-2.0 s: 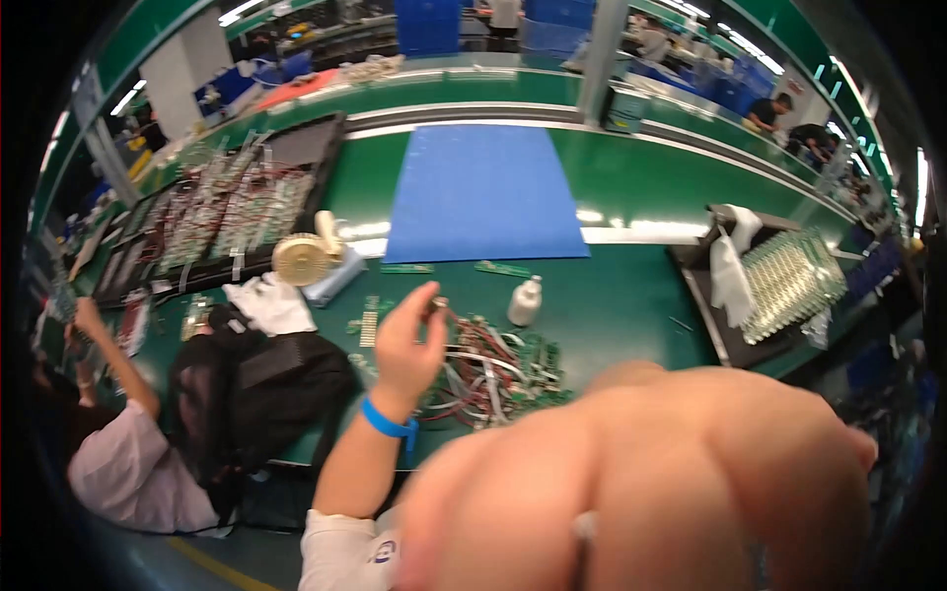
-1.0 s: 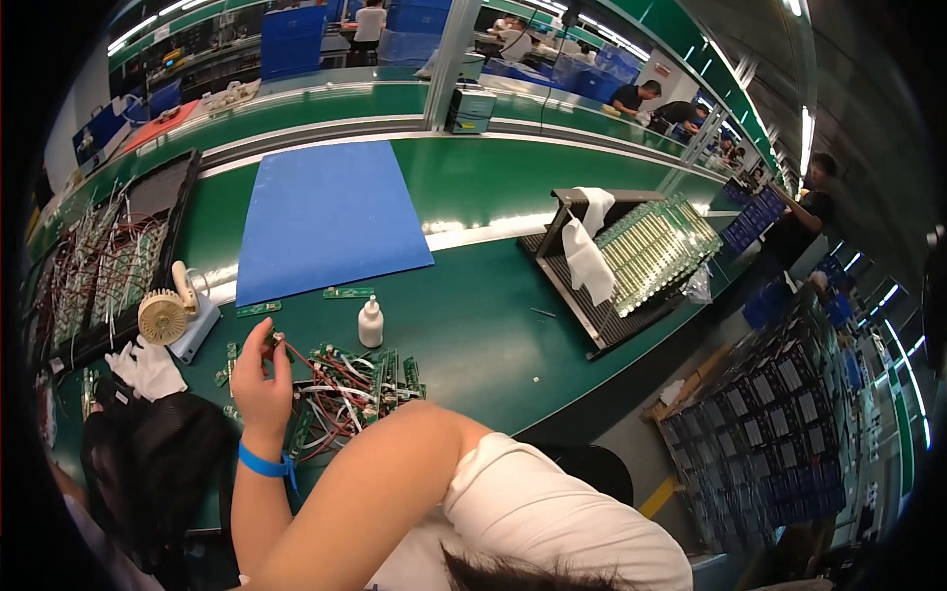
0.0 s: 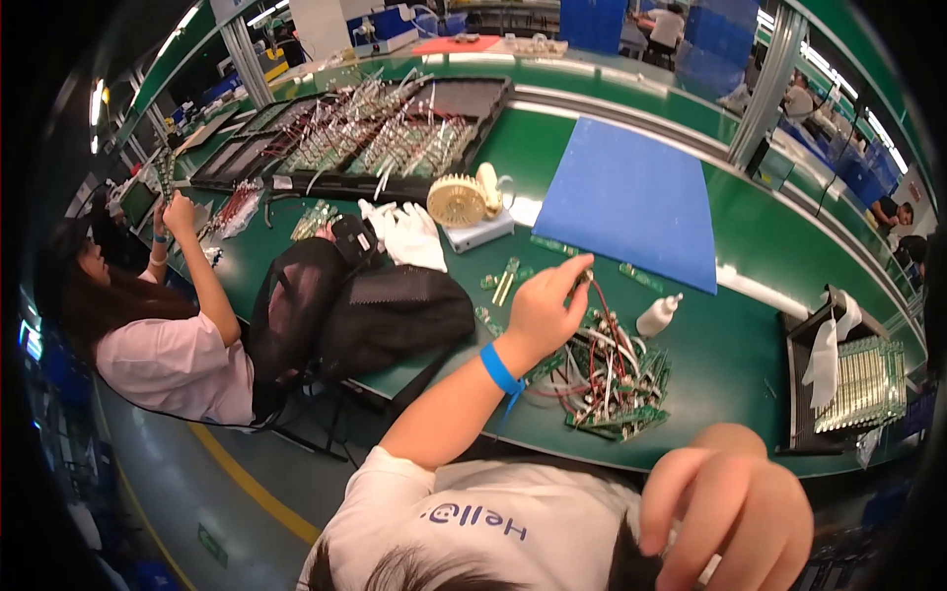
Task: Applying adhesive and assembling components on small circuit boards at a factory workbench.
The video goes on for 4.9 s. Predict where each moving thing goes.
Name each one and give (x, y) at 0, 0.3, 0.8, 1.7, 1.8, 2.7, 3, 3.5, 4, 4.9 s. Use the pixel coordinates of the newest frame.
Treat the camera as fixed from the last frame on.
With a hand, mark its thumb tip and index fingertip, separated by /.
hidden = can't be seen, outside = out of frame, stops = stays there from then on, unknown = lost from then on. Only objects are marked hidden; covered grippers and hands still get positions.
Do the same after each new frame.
green circuit board pair joined by wires: (587, 276) (582, 274) (588, 278) (580, 273) (576, 272) (600, 288) (605, 284) (593, 281) (593, 273) (606, 287)
left hand: (584, 288)/(589, 260) (580, 286)/(584, 259) (587, 288)/(592, 258) (578, 284)/(573, 250) (578, 285)/(571, 252) (603, 297)/(584, 276) (601, 294)/(582, 276) (587, 296)/(582, 269) (584, 289)/(582, 269) (596, 300)/(598, 267)
right hand: outside (776, 550)/(715, 569) (767, 547)/(722, 555) (620, 328)/(615, 308) (611, 338)/(601, 319) (632, 309)/(621, 296) (644, 306)/(632, 297) (626, 306)/(626, 296) (656, 279)/(642, 281) (628, 307)/(631, 301)

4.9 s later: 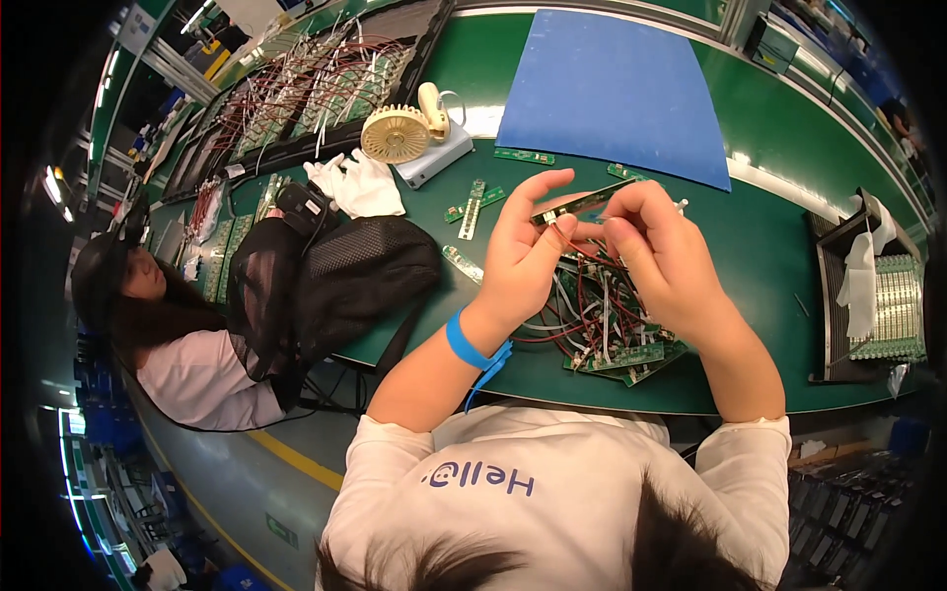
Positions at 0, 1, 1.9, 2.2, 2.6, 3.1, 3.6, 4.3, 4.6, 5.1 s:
green circuit board pair joined by wires: (583, 201) (594, 214) (600, 210) (594, 211) (597, 208) (599, 224) (595, 225) (593, 211) (585, 218) (576, 223)
left hand: (572, 221)/(570, 176) (579, 238)/(589, 202) (582, 235)/(593, 201) (575, 239)/(588, 205) (575, 238)/(589, 205) (586, 233)/(601, 198) (583, 234)/(596, 198) (577, 235)/(584, 198) (567, 233)/(575, 208) (564, 228)/(553, 180)
right hand: (615, 226)/(618, 217) (614, 234)/(616, 226) (608, 234)/(615, 226) (606, 234)/(610, 224) (607, 233)/(609, 223) (612, 223)/(615, 210) (610, 223)/(608, 211) (601, 233)/(601, 222) (591, 237)/(592, 227) (614, 239)/(623, 245)

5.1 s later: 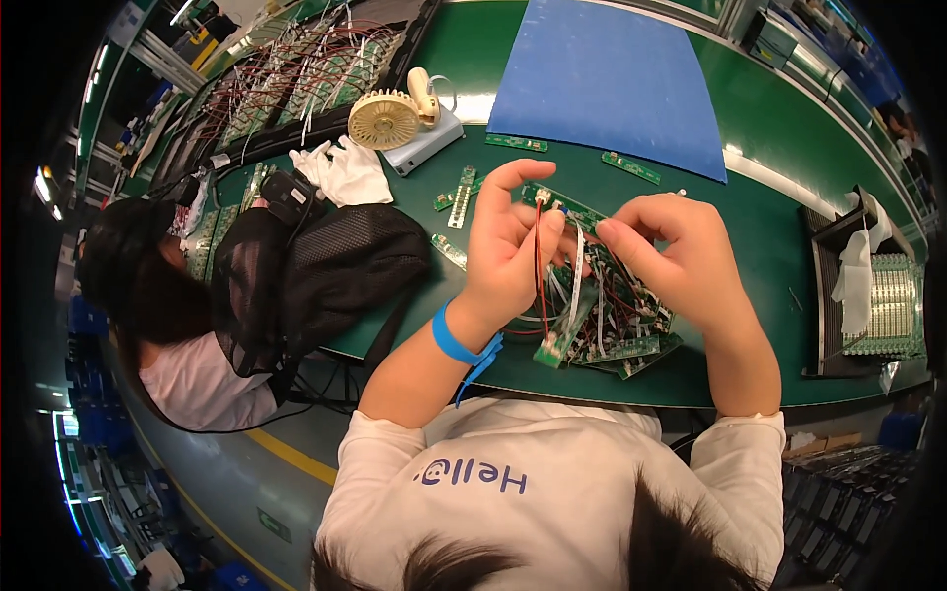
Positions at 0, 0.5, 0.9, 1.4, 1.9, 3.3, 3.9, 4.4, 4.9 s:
white glue bottle: (670, 201) (670, 201) (670, 201) (670, 201) (670, 201) (866, 196) (723, 182) (697, 276) (664, 286)
green circuit board pair joined by wires: (573, 213) (656, 182) (609, 235) (581, 221) (546, 191) (584, 198) (604, 223) (644, 260) (648, 249)
left hand: (561, 218)/(550, 168) (565, 202)/(572, 197) (577, 232)/(585, 230) (546, 193)/(549, 188) (514, 177)/(519, 160) (585, 191)/(601, 154) (611, 223)/(613, 188) (644, 271)/(654, 236) (650, 275)/(662, 225)
right hand: (612, 230)/(621, 236) (695, 194)/(706, 227) (636, 273)/(646, 267) (667, 282)/(664, 247) (618, 233)/(617, 198) (875, 182)/(853, 138) (778, 119)/(751, 128) (823, 303)/(773, 328) (783, 396)/(719, 372)

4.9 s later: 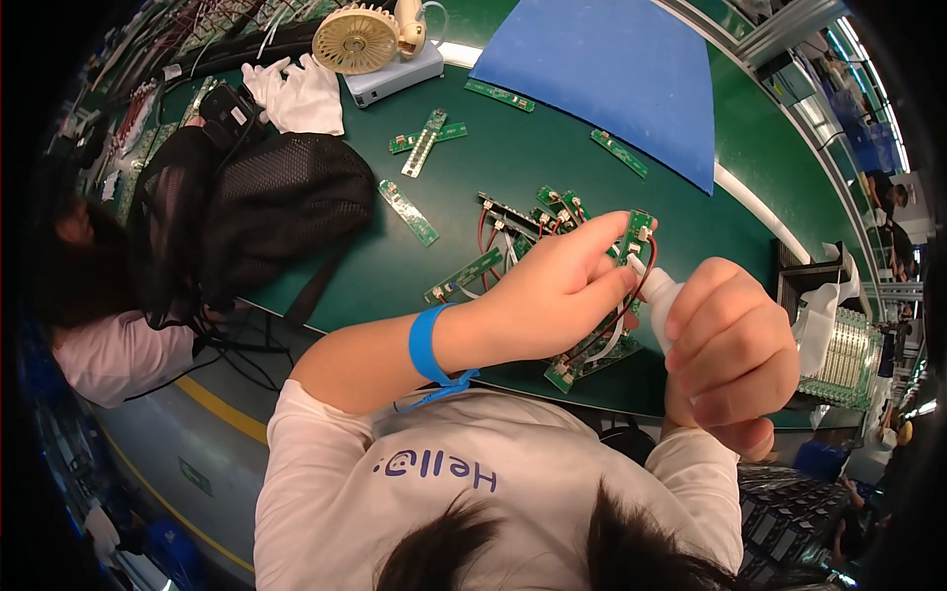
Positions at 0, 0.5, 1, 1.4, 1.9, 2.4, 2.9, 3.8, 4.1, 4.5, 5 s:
white glue bottle: (678, 313) (665, 310) (660, 310) (661, 309) (657, 313) (686, 312) (692, 244) (633, 262) (613, 268) (744, 290) (738, 319)
green circuit board pair joined by wires: (633, 248) (638, 246) (640, 245) (642, 244) (642, 248) (630, 238) (646, 247) (618, 174) (569, 176) (572, 272) (558, 292)
right hand: (767, 453)/(702, 411) (731, 464)/(679, 410) (706, 468)/(669, 411) (704, 465)/(670, 413) (690, 464)/(663, 420) (715, 467)/(686, 418) (665, 275)/(646, 199) (632, 210)/(653, 180) (594, 259)/(602, 164) (816, 364)/(769, 341) (831, 393)/(801, 389)

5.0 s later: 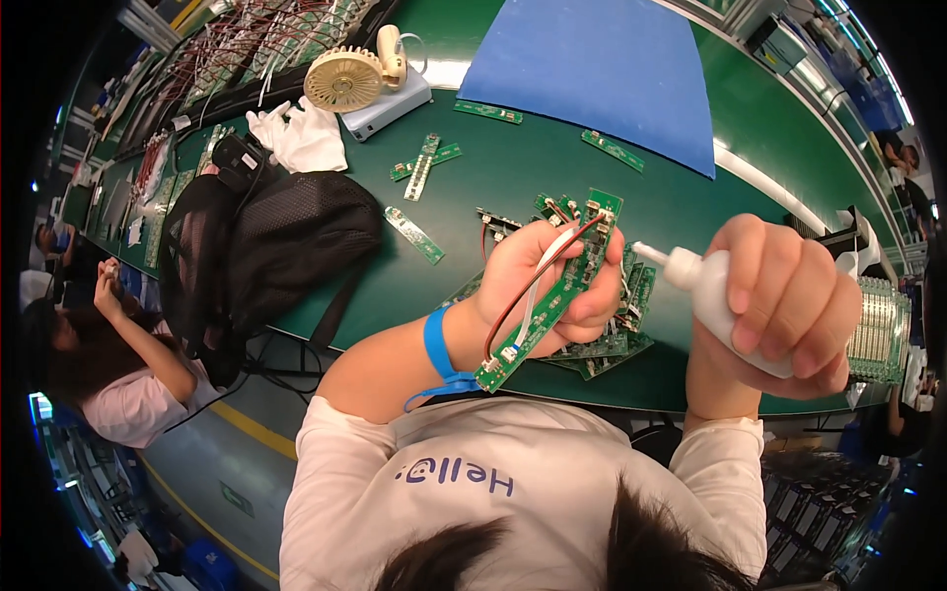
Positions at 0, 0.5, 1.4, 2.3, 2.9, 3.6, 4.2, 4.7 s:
white glue bottle: (732, 303) (676, 301) (823, 286) (824, 255) (724, 280) (674, 307) (666, 305) (710, 317)
green circuit board pair joined by wires: (555, 295) (555, 312) (526, 193) (602, 58) stops
green circuit board pair joined by wires: hidden hidden hidden (580, 236) (629, 225) (650, 232) (655, 232) (610, 185)
left hand: (575, 235)/(618, 248) (590, 240)/(595, 314) (530, 147)/(567, 153) (564, 236)/(568, 222) (621, 205)/(623, 167) (630, 269)/(634, 201) (631, 270)/(639, 205) (594, 180)/(592, 162)
right hand: (836, 372)/(804, 372) (811, 370)/(742, 365) (887, 364)/(871, 353) (882, 302)/(878, 298) (797, 398)/(766, 379) (707, 452)/(681, 414) (698, 476)/(668, 414) (731, 467)/(712, 424)

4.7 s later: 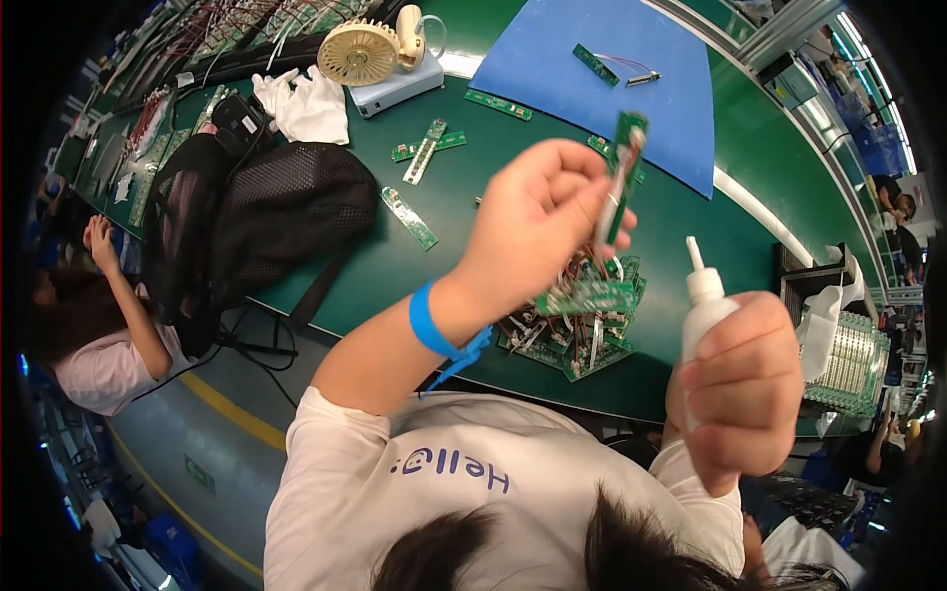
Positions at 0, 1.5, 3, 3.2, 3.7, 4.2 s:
white glue bottle: (707, 328) hidden (714, 232) (710, 233) (729, 234) (682, 396)
green circuit board pair joined by wires: (618, 192) (491, 127) (482, 126) (487, 127) (525, 128) (565, 176)
left hand: (605, 185)/(603, 168) (489, 125)/(505, 136) (482, 121)/(493, 136) (486, 122)/(498, 139) (515, 129)/(524, 140) (550, 165)/(532, 173)
right hand: (719, 473)/(702, 431) (560, 273)/(587, 258) (601, 296)/(640, 314) (595, 299)/(635, 313) (639, 322)/(643, 307) (614, 473)/(627, 474)

